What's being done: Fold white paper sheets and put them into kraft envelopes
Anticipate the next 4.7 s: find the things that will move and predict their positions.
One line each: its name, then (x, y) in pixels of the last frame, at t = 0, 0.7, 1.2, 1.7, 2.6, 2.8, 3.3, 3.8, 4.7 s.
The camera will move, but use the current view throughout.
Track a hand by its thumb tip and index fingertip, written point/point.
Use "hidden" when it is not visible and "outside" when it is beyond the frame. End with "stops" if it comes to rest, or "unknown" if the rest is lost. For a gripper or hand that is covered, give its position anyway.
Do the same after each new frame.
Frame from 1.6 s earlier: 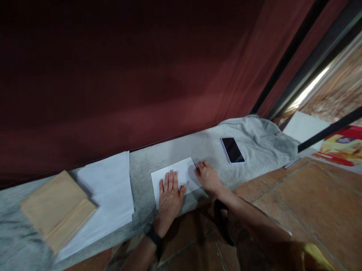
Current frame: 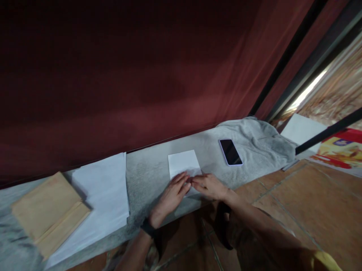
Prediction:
left hand: (189, 185)/(191, 176) (183, 176)/(181, 164) (178, 170)/(179, 159) (183, 182)/(178, 167) (194, 201)/(198, 188) (195, 203)/(202, 189) (178, 170)/(180, 160) (178, 165)/(174, 153) (191, 190)/(189, 173)
right hand: (193, 184)/(190, 186) (185, 166)/(183, 157) (181, 180)/(181, 168) (190, 188)/(190, 172) (186, 175)/(185, 165) (184, 169)/(182, 161) (182, 164)/(182, 155) (187, 162)/(189, 153) (195, 176)/(195, 165)

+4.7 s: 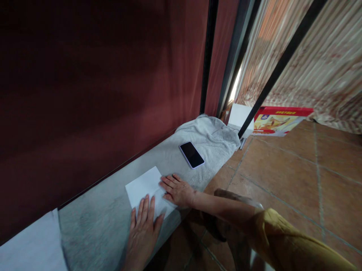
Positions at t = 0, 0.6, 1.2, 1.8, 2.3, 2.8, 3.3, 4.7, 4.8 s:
left hand: (161, 216)/(154, 198) (162, 226)/(153, 207) (153, 230)/(156, 212) (154, 229)/(157, 213) (149, 225)/(153, 208) (137, 218)/(141, 211) (139, 208)/(138, 207) (155, 203)/(151, 191) (163, 203)/(158, 190)
right hand: (163, 197)/(160, 184) (168, 212)/(162, 196) (176, 195)/(164, 192) (177, 197)/(164, 193) (172, 197)/(162, 192) (168, 194)/(164, 197) (168, 186)/(168, 187) (162, 185)/(161, 178) (162, 186)/(161, 178)

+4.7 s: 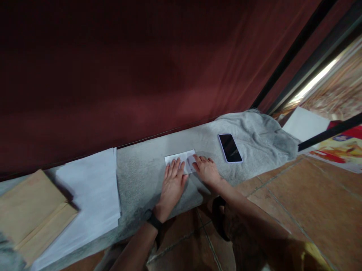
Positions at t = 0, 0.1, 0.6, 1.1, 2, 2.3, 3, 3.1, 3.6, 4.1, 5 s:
folded white paper sheet: (181, 163) (181, 164) (182, 164) (183, 164) (180, 163) (181, 164) (183, 163) (181, 162) (181, 163) (186, 162) (190, 161)
left hand: (185, 175)/(184, 164) (191, 179)/(189, 165) (193, 183)/(192, 168) (192, 181)/(189, 166) (180, 179)/(174, 166) (186, 176)/(183, 163) (181, 168)/(175, 156) (182, 171)/(176, 158) (176, 177)/(181, 166) (174, 157)/(174, 159) (184, 169)/(184, 158)
right hand: (194, 163)/(193, 157) (194, 164)/(193, 157) (185, 176)/(181, 165) (188, 175)/(186, 162) (192, 171)/(193, 158) (192, 171)/(192, 159) (191, 162)/(192, 151) (189, 166)/(190, 155) (191, 175)/(186, 163) (199, 152)/(197, 154) (188, 165)/(186, 156)

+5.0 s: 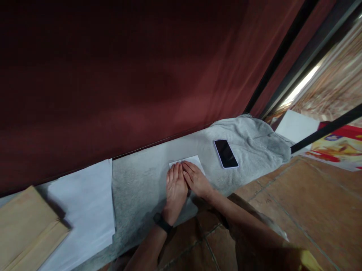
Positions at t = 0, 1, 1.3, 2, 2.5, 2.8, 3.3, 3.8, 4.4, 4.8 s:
left hand: (180, 178)/(180, 166) (188, 181)/(186, 166) (196, 182)/(195, 168) (187, 177)/(183, 164) (183, 177)/(178, 165) (181, 177)/(176, 165) (176, 178)/(171, 166) (188, 180)/(186, 167) (204, 180)/(202, 168) (209, 190)/(207, 176)
right hand: (185, 173)/(182, 165) (195, 174)/(196, 161) (197, 174)/(196, 161) (196, 173)/(197, 161) (189, 174)/(189, 163) (187, 174)/(188, 162) (197, 171)/(197, 159) (201, 171)/(199, 161) (204, 166)/(198, 162) (195, 169)/(192, 163)

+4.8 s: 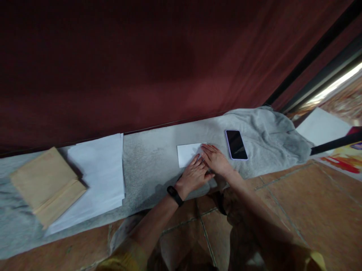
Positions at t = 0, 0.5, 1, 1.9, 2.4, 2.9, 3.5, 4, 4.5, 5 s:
left hand: (213, 176)/(213, 163) (214, 184)/(213, 169) (196, 174)/(197, 160) (189, 164)/(180, 151) (195, 163)/(195, 150) (193, 161)/(193, 148) (186, 159)/(181, 147) (181, 160)/(176, 148) (194, 169)/(195, 155) (189, 168)/(183, 154)
right hand: (202, 155)/(199, 148) (197, 160)/(195, 150) (197, 160)/(195, 150) (201, 159)/(204, 147) (195, 158)/(196, 146) (193, 160)/(195, 149) (199, 159)/(204, 147) (203, 158)/(208, 146) (189, 165)/(190, 152) (194, 166)/(200, 151)

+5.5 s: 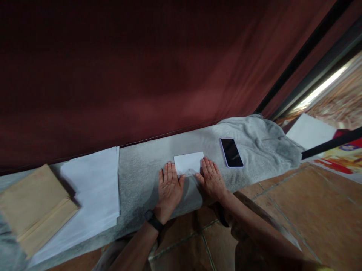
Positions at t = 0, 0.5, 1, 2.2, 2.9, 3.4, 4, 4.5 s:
left hand: (181, 176)/(174, 163) (193, 173)/(194, 159) (184, 169)/(181, 157) (179, 161)/(178, 158) (180, 166)/(173, 154) (176, 169)/(174, 155) (183, 170)/(184, 160) (194, 177)/(196, 163)
right hand: (197, 175)/(202, 161) (189, 168)/(189, 157) (193, 167)/(197, 155) (187, 175)/(189, 159) (199, 157)/(198, 158) (203, 165)/(202, 156) (203, 165)/(202, 159) (187, 168)/(185, 158)

